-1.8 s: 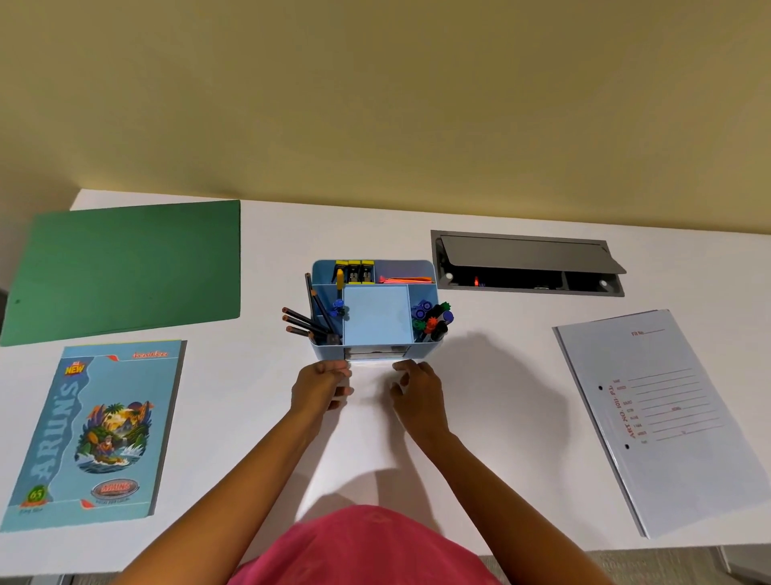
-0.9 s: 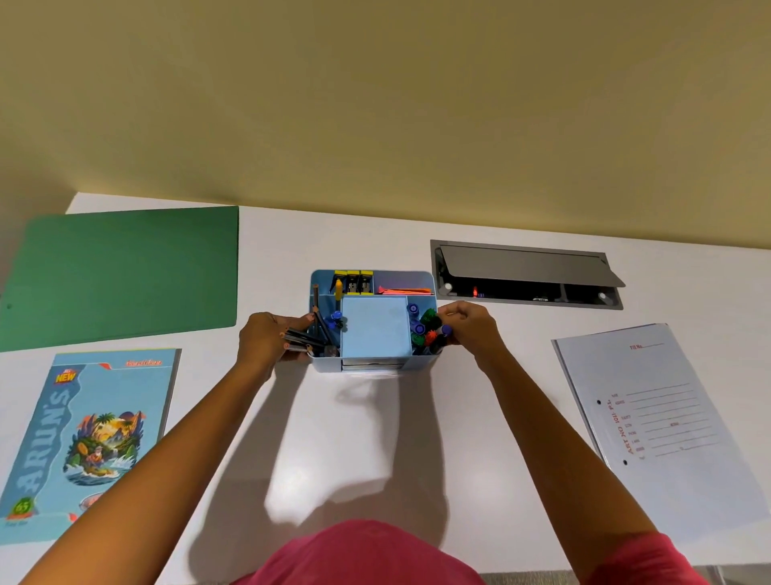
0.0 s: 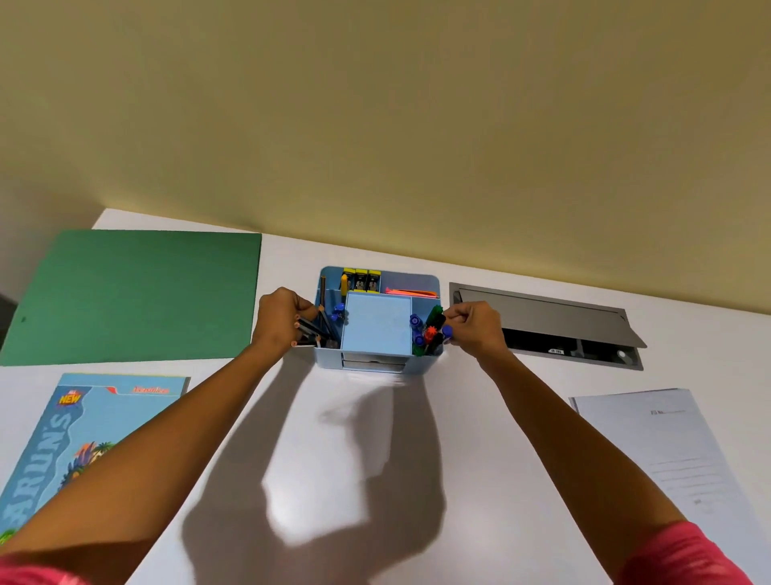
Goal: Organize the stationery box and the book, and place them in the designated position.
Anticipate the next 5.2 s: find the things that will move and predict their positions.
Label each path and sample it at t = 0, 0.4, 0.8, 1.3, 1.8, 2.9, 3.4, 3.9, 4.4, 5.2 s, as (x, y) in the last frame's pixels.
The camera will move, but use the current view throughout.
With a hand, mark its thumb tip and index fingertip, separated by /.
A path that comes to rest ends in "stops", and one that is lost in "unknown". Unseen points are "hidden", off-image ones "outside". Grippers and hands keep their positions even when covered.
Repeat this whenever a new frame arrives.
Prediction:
light blue stationery box: (376, 321) (331, 279) (311, 260) (303, 255) stops
blue illustrated notebook: (82, 458) (82, 458) (82, 458) (82, 458) (82, 458) (102, 464) (136, 465) (268, 415) (392, 369) (403, 327)
left hand: (302, 321)/(298, 321) (264, 268)/(267, 284) (246, 245)/(250, 256) (233, 246)/(243, 244) (226, 259)/(234, 260) (89, 512)/outside (70, 529)/(43, 519) (198, 477)/(191, 458) (342, 398)/(343, 381) (373, 364)/(358, 334)
right hand: (449, 323)/(443, 322) (402, 282)/(393, 282) (374, 265)/(369, 267) (363, 255)/(363, 261) (359, 249)/(362, 270) (233, 502)/(235, 512) (234, 493)/(241, 493) (315, 464)/(320, 452) (429, 413)/(430, 404) (440, 377)/(448, 354)

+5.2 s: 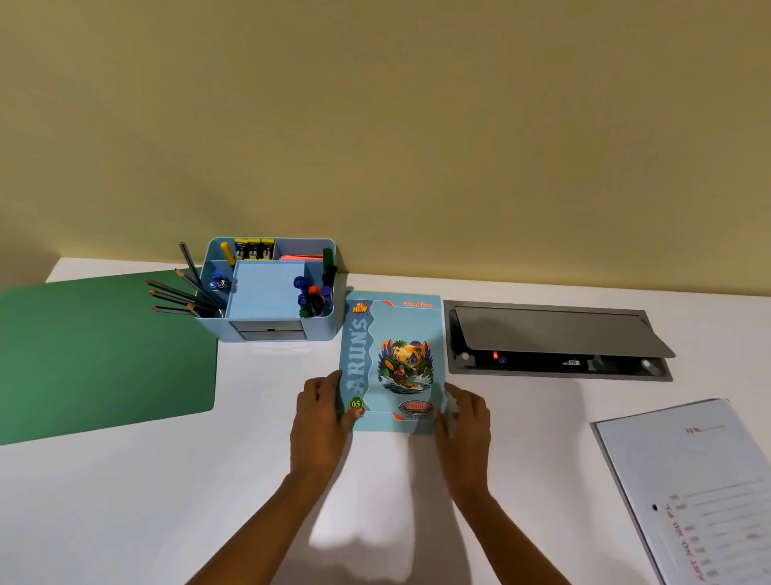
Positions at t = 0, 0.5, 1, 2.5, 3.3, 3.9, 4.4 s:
blue illustrated notebook: (393, 359) (394, 339) (397, 336) (372, 369) stops
green file folder: (96, 352) (96, 352) (96, 352) (98, 353) (107, 353) (91, 424) (90, 451)
left hand: (361, 408)/(341, 374) (364, 411)/(350, 368) (364, 406)/(352, 364) outside/(124, 563) outside/(138, 564) outside/(75, 569) outside/(85, 573)
right hand: (439, 416)/(447, 387) (422, 407)/(419, 378) (434, 404)/(427, 368) (190, 457)/(176, 420) (163, 436)/(137, 398) outside/(126, 561) (150, 519)/(133, 514)

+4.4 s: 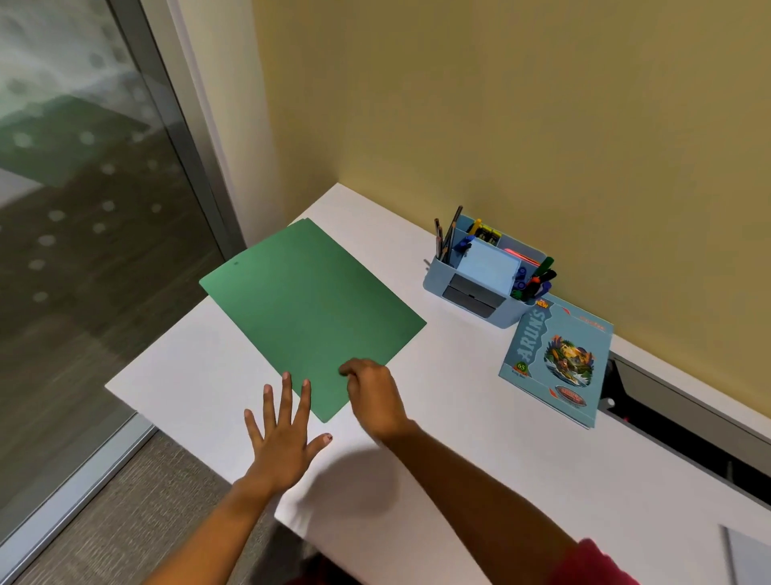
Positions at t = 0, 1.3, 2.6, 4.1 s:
green file folder: (312, 314) (376, 289) (658, 485) (609, 583)
white file with red print: (749, 560) (749, 560) outside outside
left hand: (334, 432)/(306, 383) (304, 427)/(327, 377) (617, 465)/(613, 442) (596, 514)/(602, 533)
right hand: (358, 373)/(344, 365) (448, 347)/(457, 340) outside outside

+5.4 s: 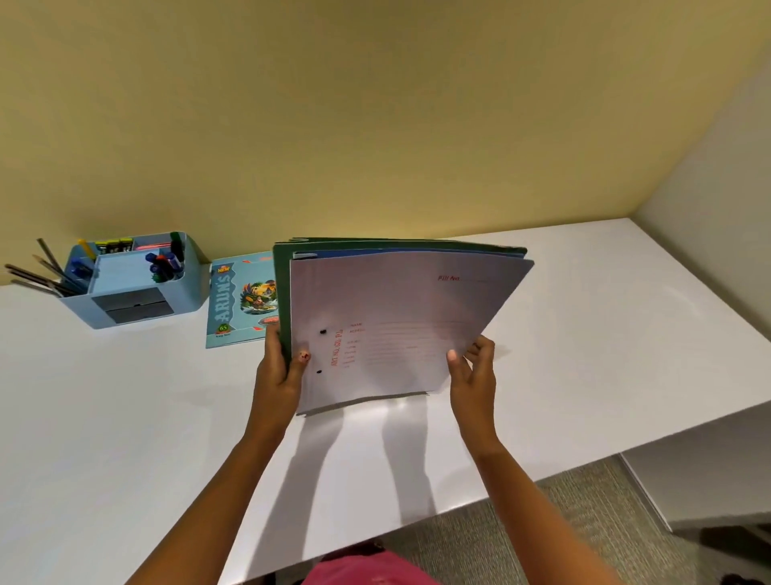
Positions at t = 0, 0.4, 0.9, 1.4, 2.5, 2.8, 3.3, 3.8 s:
green file folder: (392, 316) (386, 345) (383, 348) (341, 288) (537, 286) (531, 302) (512, 281) (511, 279)
white file with red print: (392, 328) (387, 359) (384, 359) (346, 300) (542, 289) (535, 303) (515, 282) (513, 277)
left hand: (310, 348)/(297, 321) (319, 364)/(292, 332) (308, 375)/(294, 341) (276, 323)/(266, 301) (512, 333)/(489, 304) (506, 340)/(486, 314) (492, 318)/(477, 295) (487, 311)/(471, 293)
right hand: (450, 347)/(463, 335) (449, 365)/(458, 357) (452, 365)/(455, 371) (440, 358)/(469, 358) (574, 351)/(583, 345) (569, 349)/(574, 345) (552, 318)/(552, 328) (546, 298)/(549, 327)

